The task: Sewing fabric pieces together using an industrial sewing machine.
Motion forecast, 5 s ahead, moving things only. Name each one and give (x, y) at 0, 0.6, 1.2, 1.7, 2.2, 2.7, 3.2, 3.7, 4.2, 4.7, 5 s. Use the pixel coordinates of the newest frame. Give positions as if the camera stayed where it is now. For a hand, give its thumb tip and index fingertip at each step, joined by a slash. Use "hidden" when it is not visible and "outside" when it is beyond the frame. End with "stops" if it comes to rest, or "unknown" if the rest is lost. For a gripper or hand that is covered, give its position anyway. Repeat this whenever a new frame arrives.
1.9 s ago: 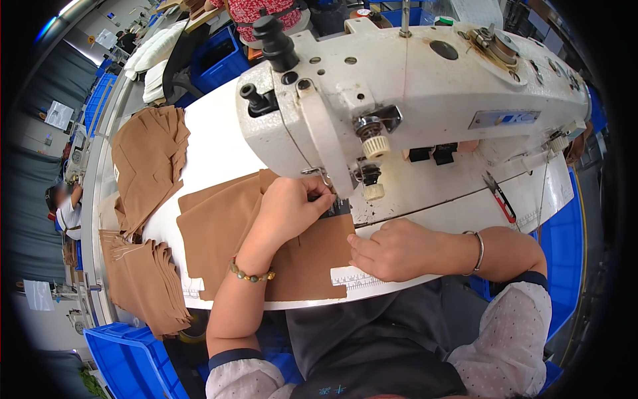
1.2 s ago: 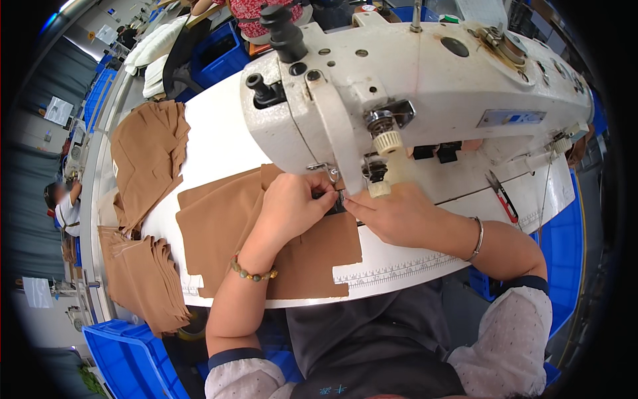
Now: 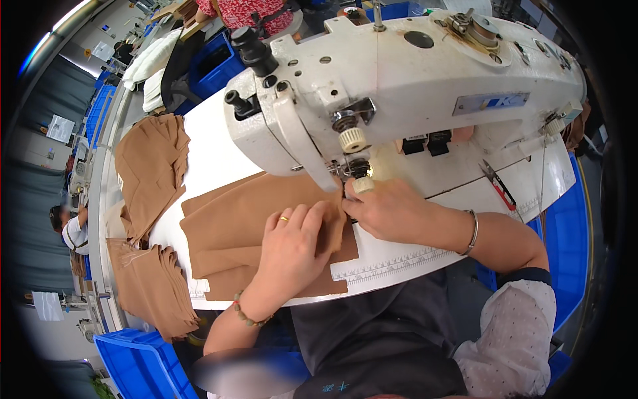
layered brown fabric panel: (261, 236) (265, 236) (265, 236) (265, 236) (264, 236) (259, 215) (262, 219) (262, 221) (258, 212) (246, 194) (246, 191)
left hand: (323, 238)/(325, 206) (328, 228)/(337, 211) (330, 231)/(337, 211) (338, 229)/(343, 212) (336, 239)/(347, 218) (332, 210)/(337, 191) (327, 235)/(334, 223) (326, 235)/(340, 223) (320, 232)/(339, 219) (313, 197)/(330, 185) (310, 188)/(323, 179)
right hand: (360, 214)/(350, 203) (359, 214)/(353, 206) (359, 215)/(351, 206) (362, 207)/(344, 197) (363, 213)/(355, 206) (359, 193)/(357, 188) (362, 205)/(360, 201) (365, 222)/(360, 220) (367, 221)/(349, 218) (360, 194)/(360, 189) (353, 194)/(363, 189)

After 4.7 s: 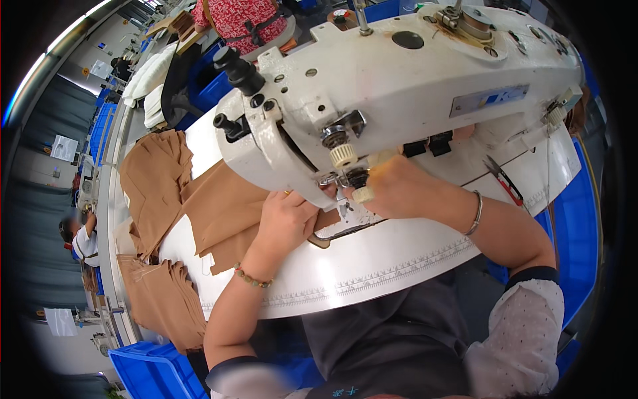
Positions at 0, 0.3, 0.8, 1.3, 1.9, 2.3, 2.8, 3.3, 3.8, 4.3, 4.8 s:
layered brown fabric panel: (249, 207) (248, 204) (245, 205) (267, 249) (281, 267) (295, 266) stops
left hand: (316, 205)/(332, 193) (312, 197)/(325, 187) (308, 200)/(317, 185) (287, 269)/(265, 250) (306, 239)/(299, 227) (321, 217)/(320, 208) (331, 219)/(322, 206) (333, 210)/(321, 210) (332, 209)/(324, 206) (330, 240)/(340, 212) (325, 227)/(336, 197)
right hand: (363, 200)/(362, 195) (356, 201)/(366, 194) (353, 236)/(341, 228) (347, 244)/(338, 227) (346, 253)/(338, 242) (360, 248)/(358, 243) (361, 245)/(359, 239) (362, 245)/(360, 235) (368, 245)/(357, 233) (360, 236)/(357, 228) (363, 235)/(359, 225)

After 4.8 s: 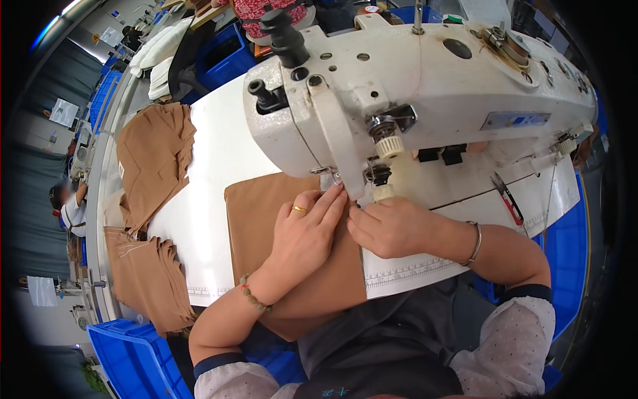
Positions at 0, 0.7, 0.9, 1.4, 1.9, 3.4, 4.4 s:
layered brown fabric panel: (293, 254) (298, 253) (294, 253) (298, 254) (304, 264) stops
left hand: (326, 221)/(342, 192) (330, 218)/(342, 193) (330, 219)/(343, 191) (362, 330)/(358, 309) (342, 337)/(348, 332) (339, 337)/(342, 336) (249, 312)/(252, 311)
right hand: (365, 234)/(362, 223) (367, 232)/(372, 227) (371, 251)/(358, 238) (364, 340)/(355, 334) (377, 343)/(372, 339) (370, 349)/(372, 346) (374, 347)/(381, 345)

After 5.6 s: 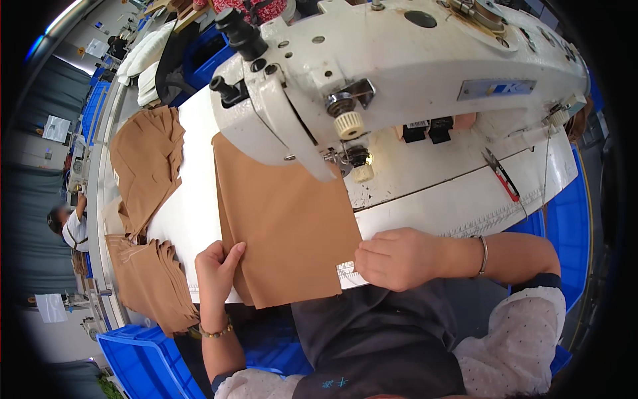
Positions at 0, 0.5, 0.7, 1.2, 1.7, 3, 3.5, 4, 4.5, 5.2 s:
layered brown fabric panel: (284, 219) (277, 191) (275, 180) (274, 176) (262, 179) (246, 166) (222, 161) (246, 212) (251, 228) (261, 224)
left hand: (241, 242)/(229, 264) (237, 209)/(221, 232) (235, 198)/(220, 221) (266, 188)/(262, 172) (316, 211)/(333, 193) (299, 177)/(310, 166) (268, 184)/(272, 166) (308, 197)/(296, 166) (307, 191)/(303, 179) (320, 177)/(314, 171)
right hand: (373, 270)/(373, 265) (361, 233)/(366, 229) (358, 219)/(361, 216) (353, 202)/(355, 199) (369, 207)/(354, 201) (360, 200)/(358, 187) (378, 321)/(373, 285) (353, 246)/(337, 235) (348, 241)/(347, 233) (351, 232)/(351, 226)

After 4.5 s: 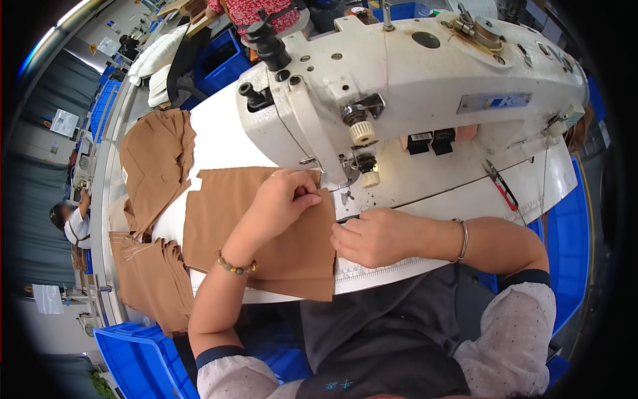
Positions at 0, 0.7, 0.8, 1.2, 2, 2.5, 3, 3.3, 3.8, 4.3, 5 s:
layered brown fabric panel: (259, 231) (269, 228) (269, 228) (273, 224) (275, 223) (274, 224) (276, 221) (272, 222) (269, 222) (273, 220) (274, 227)
left hand: (314, 198)/(311, 186) (327, 185)/(321, 179) (329, 186)/(321, 178) (330, 174)/(321, 166) (326, 171)/(321, 156) (326, 171)/(318, 160) (306, 239)/(305, 237) (320, 246)/(319, 240) (327, 258)/(322, 257) (319, 233)/(320, 215) (343, 278)/(346, 270)
right hand: (353, 247)/(351, 239) (355, 239)/(355, 232) (356, 239)/(355, 233) (359, 228)/(357, 223) (361, 223)/(363, 218) (361, 221)/(364, 217) (361, 226)/(363, 221) (361, 242)/(360, 238) (358, 237)/(352, 234) (367, 276)/(358, 266) (368, 280)/(360, 271)

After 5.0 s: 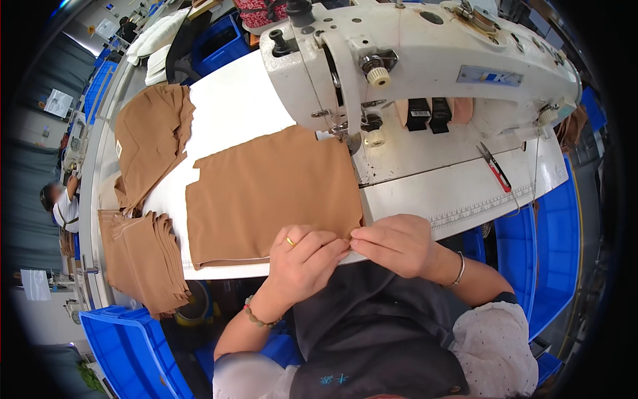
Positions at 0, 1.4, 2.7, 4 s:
left hand: (341, 250)/(345, 240) (344, 251)/(348, 248) (328, 238)/(333, 224) (340, 207)/(346, 188)
right hand: (367, 252)/(360, 241) (372, 244)/(362, 232) (373, 249)/(371, 247) (373, 234)/(372, 229)

